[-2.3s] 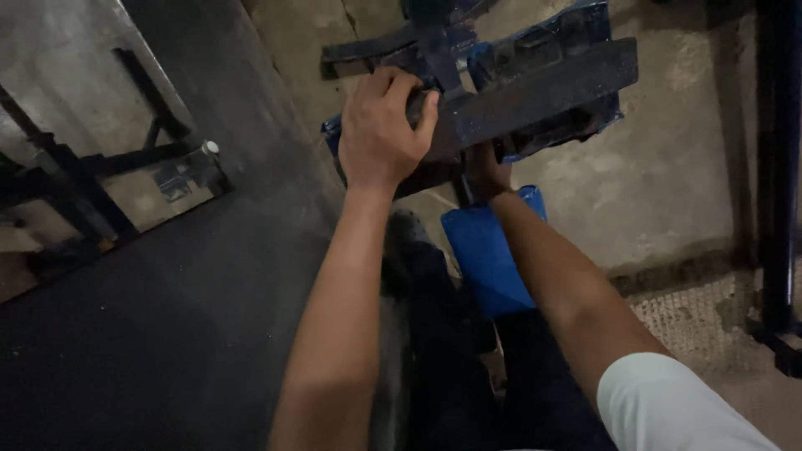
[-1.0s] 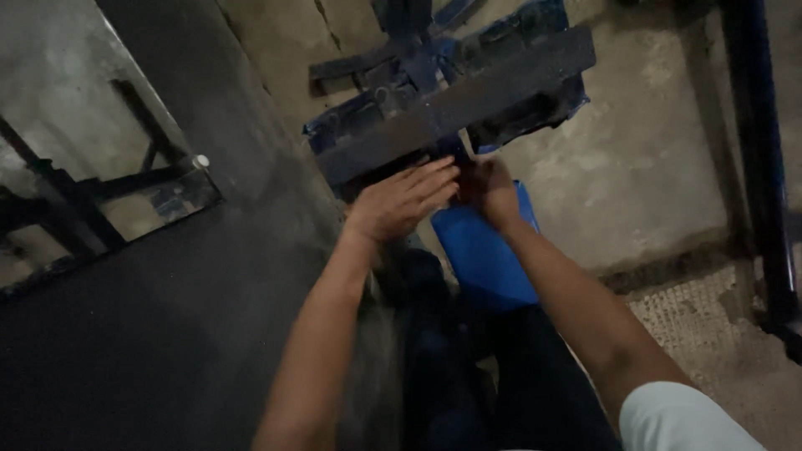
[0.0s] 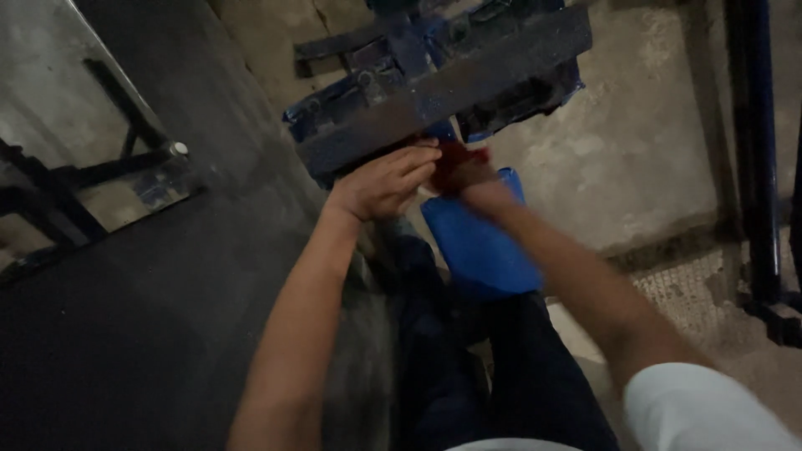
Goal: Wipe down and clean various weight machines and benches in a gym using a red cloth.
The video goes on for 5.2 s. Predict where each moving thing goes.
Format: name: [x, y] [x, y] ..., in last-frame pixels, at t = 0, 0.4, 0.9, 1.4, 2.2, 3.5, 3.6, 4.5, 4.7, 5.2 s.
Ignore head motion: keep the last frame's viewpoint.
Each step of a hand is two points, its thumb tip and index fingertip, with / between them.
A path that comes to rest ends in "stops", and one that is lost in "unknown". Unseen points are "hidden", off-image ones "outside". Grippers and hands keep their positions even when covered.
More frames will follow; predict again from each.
red cloth: [456, 163] [460, 151] [454, 128] [444, 143] hidden [417, 108] [381, 88] [326, 21] [362, 26] outside
left hand: [418, 181]/[436, 166] [407, 176]/[430, 164] [431, 118]/[452, 99] [438, 122]/[453, 101] [439, 124]/[452, 103] [398, 148]/[400, 83] [358, 122]/[367, 70] [317, 42]/[316, 6] [348, 48]/[366, 30] outside
right hand: [462, 186]/[453, 178] [465, 150]/[460, 144] [450, 135]/[452, 111] [456, 114]/[444, 102] [469, 95]/[452, 79] [402, 133]/[435, 117] [380, 122]/[412, 102] [348, 25]/[360, 8] [352, 11]/outside [289, 12]/[310, 4]

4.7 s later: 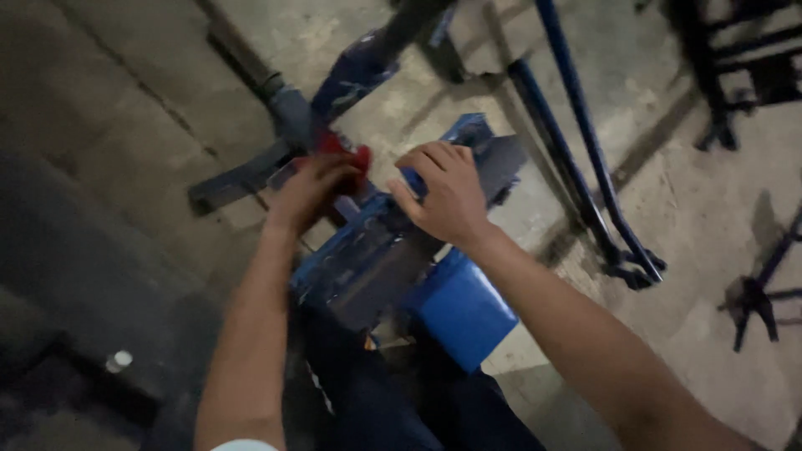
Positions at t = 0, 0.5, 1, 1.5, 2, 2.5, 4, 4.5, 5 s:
red cloth: [341, 163] [312, 119] [355, 166] [307, 97] [368, 150] [368, 159] [340, 95] [344, 91] [336, 78]
left hand: [332, 185]/[347, 166] [309, 135]/[314, 114] [333, 190]/[357, 172] [327, 127]/[334, 101] [354, 162]/[368, 143] [353, 178]/[365, 164] [357, 163]/[345, 129] [349, 166]/[313, 137] [365, 173]/[329, 134]
right hand: [393, 180]/[401, 165] [352, 206]/[358, 187] [359, 205]/[363, 181] [361, 196]/[369, 179] [368, 202]/[376, 189] [364, 198]/[369, 178] [377, 90]/[356, 84] [378, 63]/[358, 53] [358, 42]/[331, 29]

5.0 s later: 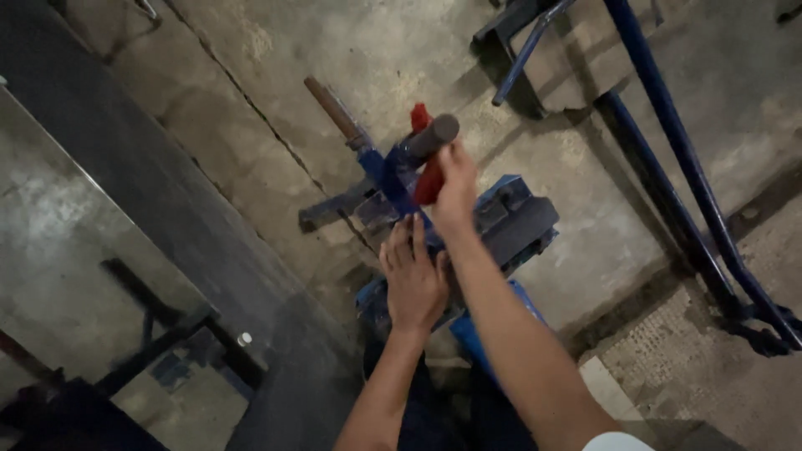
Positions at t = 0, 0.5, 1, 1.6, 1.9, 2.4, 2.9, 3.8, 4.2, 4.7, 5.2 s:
red cloth: [427, 165] [431, 164] [428, 138] [517, 212] [492, 288] [568, 342] [536, 343] [541, 329] [556, 369] [582, 392] [629, 403]
left hand: [443, 249]/[415, 215] [446, 256]/[424, 221] [448, 255]/[427, 223] [450, 260]/[428, 228] [448, 260]/[429, 226] [463, 284]/[463, 259] [492, 369]/[497, 356] [482, 373]/[483, 359] [486, 392]/[483, 369] [529, 426]/[526, 397] [604, 429]/[614, 380]
right hand: [450, 138]/[428, 126] [478, 158]/[460, 123] [408, 135]/[436, 112] [511, 231]/[519, 198] [502, 313]/[494, 277] [566, 355]/[584, 326] [523, 371]/[537, 332] [535, 337]/[549, 314] [557, 371]/[552, 357] [581, 402]/[572, 374] [630, 421]/[657, 371]

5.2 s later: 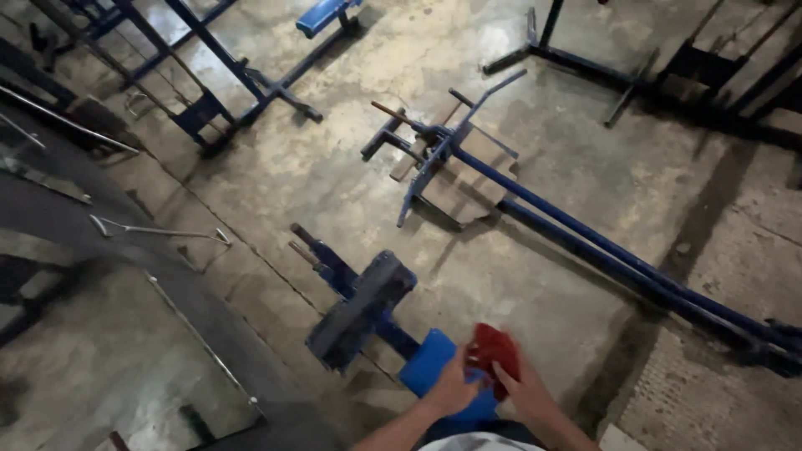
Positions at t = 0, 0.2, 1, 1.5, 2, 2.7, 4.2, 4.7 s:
red cloth: [493, 355] [496, 357] [609, 272] [641, 238] [596, 213] [525, 173] [415, 107] [318, 97]
left hand: [486, 376]/[478, 344] [488, 377]/[493, 349] [599, 280]/[596, 263] [631, 231]/[624, 234] [583, 199]/[583, 199] [520, 164]/[516, 163] [398, 107]/[393, 105] [311, 108]/[305, 106]
right hand: [494, 364]/[502, 331] [494, 363]/[508, 329] [621, 289]/[613, 260] [651, 244]/[640, 222] [612, 202]/[605, 191] [528, 182]/[517, 172] [423, 105]/[421, 102] [324, 88]/[323, 81]

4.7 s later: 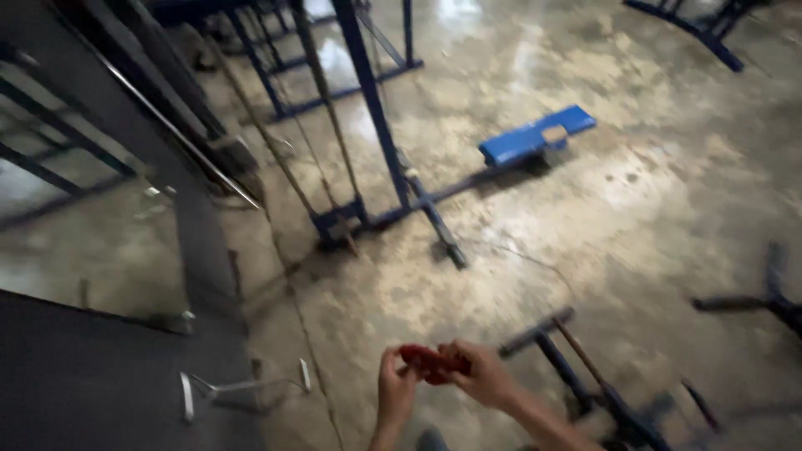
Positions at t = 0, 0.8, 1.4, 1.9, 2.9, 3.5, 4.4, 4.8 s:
red cloth: [432, 363] [385, 289] [374, 246] [337, 198] [284, 92] [253, 48] [268, 48] [277, 46]
left hand: [416, 360]/[410, 346] [371, 280]/[366, 276] [356, 237]/[366, 238] [319, 197]/[321, 192] [288, 101]/[270, 70] [249, 75]/[236, 22] [211, 59]/[215, 46] [221, 60]/[225, 37]
right hand: [446, 373]/[449, 362] [401, 297]/[395, 285] [381, 251]/[384, 240] [356, 203]/[365, 196] [334, 92]/[331, 96] [220, 100]/[231, 60] [254, 52]/[266, 29] [276, 63]/[272, 34]

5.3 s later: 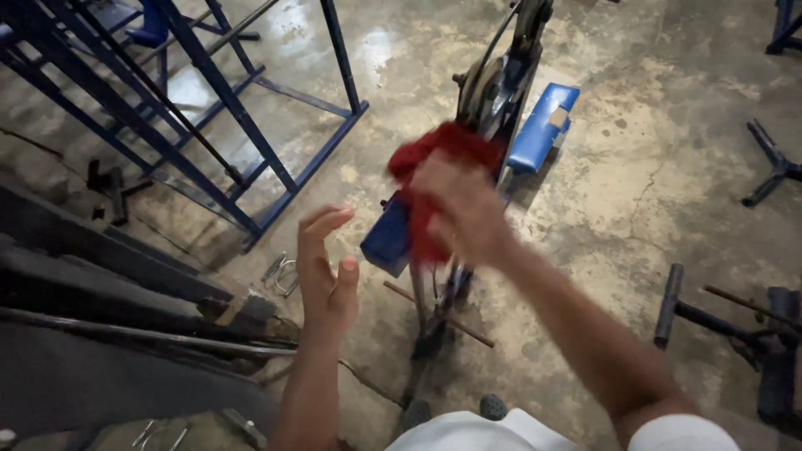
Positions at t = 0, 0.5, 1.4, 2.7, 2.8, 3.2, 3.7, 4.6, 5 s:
red cloth: [436, 178] [446, 182] [441, 231] [396, 204] [397, 203] [378, 214] [372, 210] [363, 247] [358, 240]
left hand: [351, 258]/[345, 211] [368, 249]/[355, 191] [369, 234]/[358, 172] [401, 237]/[379, 210] [393, 241]/[388, 214] [385, 241]/[364, 228] [375, 239]/[385, 219] [350, 275]/[349, 260] [317, 250]/[339, 223]
right hand: [423, 220]/[418, 180] [450, 225]/[445, 181] [422, 258]/[447, 219] [423, 265]/[408, 241] [424, 266]/[410, 240] [402, 271]/[391, 245] [388, 284]/[386, 247] [398, 308]/[396, 265] [414, 309]/[419, 268]

